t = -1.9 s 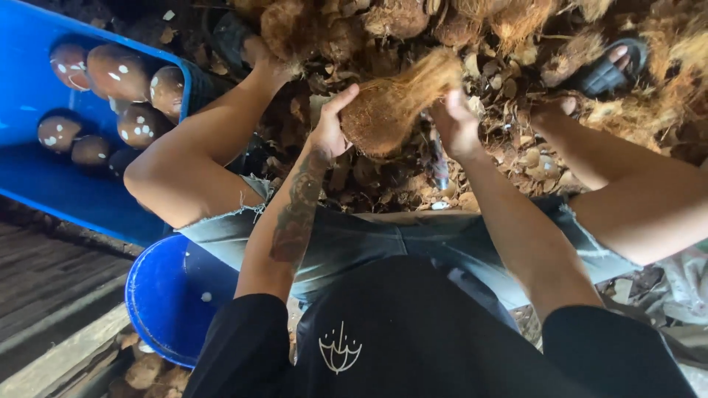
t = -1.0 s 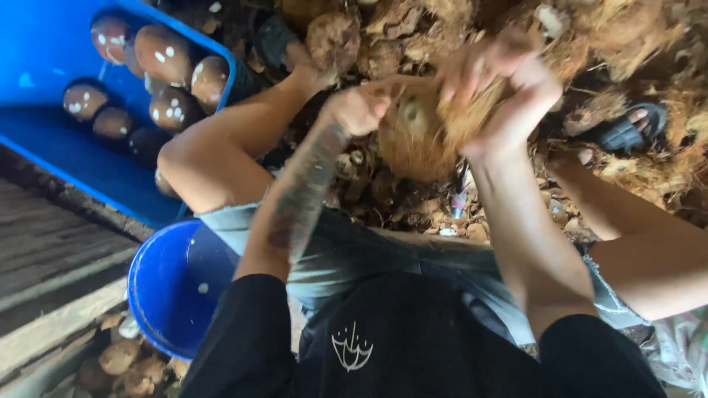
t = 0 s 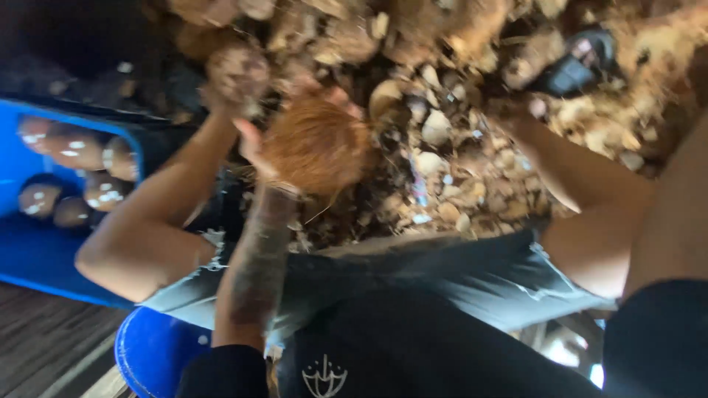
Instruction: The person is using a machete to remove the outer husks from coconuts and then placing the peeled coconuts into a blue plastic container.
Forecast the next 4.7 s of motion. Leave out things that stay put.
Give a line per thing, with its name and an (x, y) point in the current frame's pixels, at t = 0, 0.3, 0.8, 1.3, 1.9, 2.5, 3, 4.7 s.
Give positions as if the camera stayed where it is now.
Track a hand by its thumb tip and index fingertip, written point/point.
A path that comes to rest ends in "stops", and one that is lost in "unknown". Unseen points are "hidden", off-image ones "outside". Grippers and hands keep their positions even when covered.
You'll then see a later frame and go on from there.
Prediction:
brown coconut: (315, 144) (300, 147) (285, 139) (301, 133) (307, 149) (310, 150) (305, 156) (307, 156)
curved machete: (416, 177) (416, 177) (416, 177) (429, 131) (372, 196) (367, 207) (348, 198) (371, 199)
fibrous coconut husk piece: (627, 51) (668, 36) hidden hidden hidden hidden hidden hidden
left hand: (286, 123)/(317, 106) (277, 124)/(307, 122) (238, 132)/(292, 109) (252, 125)/(300, 103) (276, 134)/(298, 122) (288, 132)/(308, 120) (280, 142)/(306, 126) (291, 136)/(312, 129)
right hand: outside (637, 71)/(682, 53) (429, 172)/(440, 167) (423, 156)/(432, 162) (375, 230)/(379, 234) (371, 240)/(375, 258) (368, 242)/(370, 242) (381, 233)/(381, 238)

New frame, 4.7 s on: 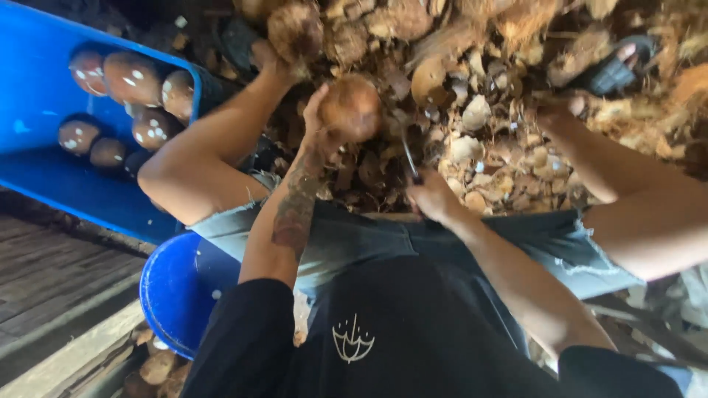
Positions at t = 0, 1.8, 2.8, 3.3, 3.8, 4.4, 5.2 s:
curved machete: (408, 155) (408, 157) (495, 195) (415, 152) (407, 141) (397, 145) (420, 149)
left hand: (342, 83)/(359, 84) (322, 78)/(345, 75) (329, 78)/(347, 90) (336, 86)/(353, 76) (310, 71)/(346, 74) (329, 76)/(352, 79) (320, 72)/(345, 74)
right hand: (412, 191)/(411, 195) (404, 192)/(407, 202) (405, 189)/(407, 191) (396, 208)/(406, 231) (414, 191)/(414, 196) (407, 194)/(408, 198) (416, 189)/(419, 191)

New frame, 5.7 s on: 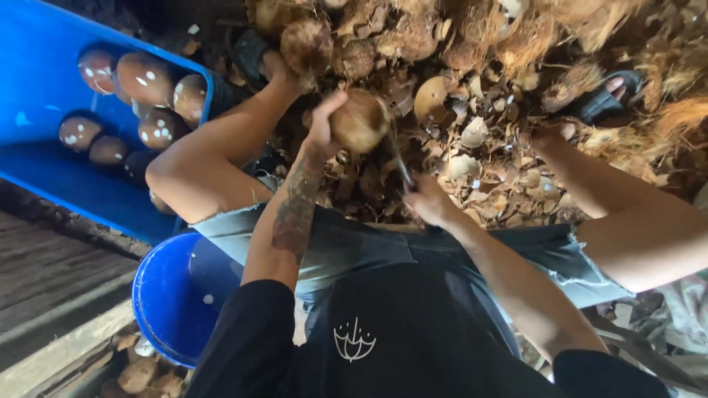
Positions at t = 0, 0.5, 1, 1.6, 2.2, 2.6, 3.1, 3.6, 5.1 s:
brown coconut: (358, 121) (344, 116) (356, 124) (361, 110) (371, 116) (359, 116) (357, 113) (360, 112) (345, 118)
curved machete: (398, 157) (468, 130) (436, 161) (437, 135) (403, 167) (404, 176) (433, 167) (422, 169) (557, 242)
left hand: (341, 89)/(355, 90) (323, 80)/(350, 82) (339, 140)/(355, 95) (345, 86)/(361, 83) (374, 116)/(371, 80) (331, 85)/(362, 91) (336, 75)/(362, 84) (345, 99)/(354, 101) (322, 93)/(343, 93)
right hand: (408, 205)/(404, 201) (412, 232)/(423, 235) (430, 195)/(432, 199) (421, 198)/(420, 198) (392, 211)/(399, 218) (405, 227)/(408, 231) (430, 201)/(428, 201) (422, 214)/(421, 218) (417, 198)/(421, 206)

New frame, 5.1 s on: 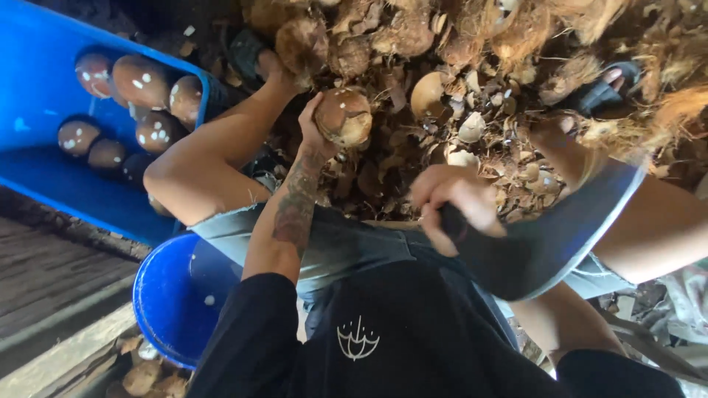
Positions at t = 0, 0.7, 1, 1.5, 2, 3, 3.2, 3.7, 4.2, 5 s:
brown coconut: (344, 117) (348, 110) (348, 95) (355, 113) (355, 114) (357, 114) (356, 117) (357, 125) (354, 124) (351, 112)
curved machete: (559, 238) (384, 150) (424, 124) (410, 165) (393, 151) (452, 116) (419, 155) (530, 213) (461, 125) (385, 139)
left hand: (321, 92)/(342, 92) (324, 86)/(347, 87) (295, 74)/(351, 65) (327, 85)/(351, 84) (346, 88)/(355, 91) (334, 82)/(353, 86) (337, 86)/(358, 97) (340, 96)/(359, 105) (332, 89)/(350, 94) (329, 87)/(354, 91)
right hand: (417, 195)/(421, 203) (402, 189)/(402, 190) (416, 182)/(414, 178) (404, 198)/(407, 198) (409, 193)/(408, 198) (421, 196)/(421, 199) (405, 201)/(402, 203) (422, 202)/(420, 204) (420, 191)/(421, 197) (404, 193)/(408, 183)

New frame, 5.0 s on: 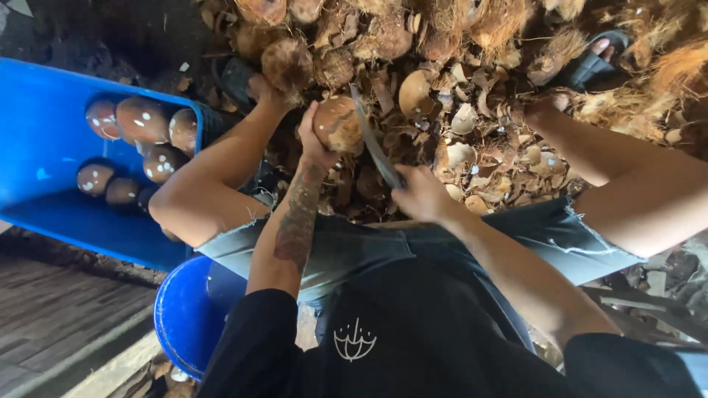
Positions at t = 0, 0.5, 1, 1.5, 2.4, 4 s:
brown coconut: (340, 125) (347, 140) (348, 134) (354, 137) (341, 120) (351, 131)
curved machete: (374, 146) (403, 176) (478, 136) (438, 129) (393, 162) (483, 199)
left hand: (315, 104)/(340, 104) (342, 109)/(349, 119) (337, 105)/(352, 116) (339, 109)/(353, 113) (323, 100)/(334, 95) (334, 101)/(347, 106)
right hand: (401, 196)/(403, 186) (404, 193)/(397, 171) (412, 188)/(411, 187) (417, 186)/(415, 188) (393, 201)/(397, 206) (403, 194)/(407, 187)

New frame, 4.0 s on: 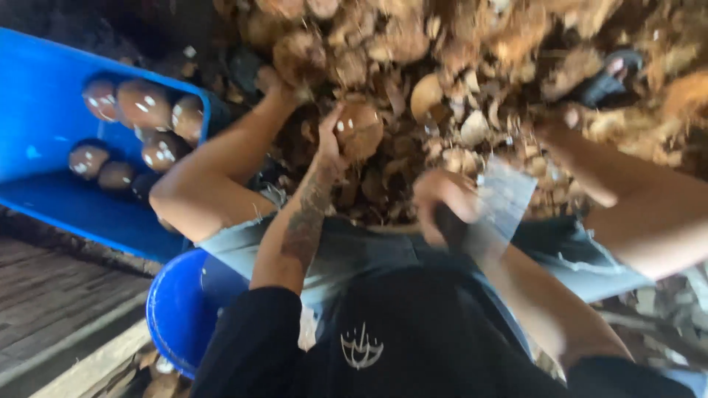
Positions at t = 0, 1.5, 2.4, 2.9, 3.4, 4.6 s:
curved machete: (492, 210) (393, 160) (415, 152) (392, 162) (401, 146) (386, 158)
right hand: (411, 199)/(416, 192) (404, 199)/(402, 193) (407, 215)/(405, 217) (399, 209)/(405, 193) (385, 211)/(395, 207) (394, 206)/(400, 201)

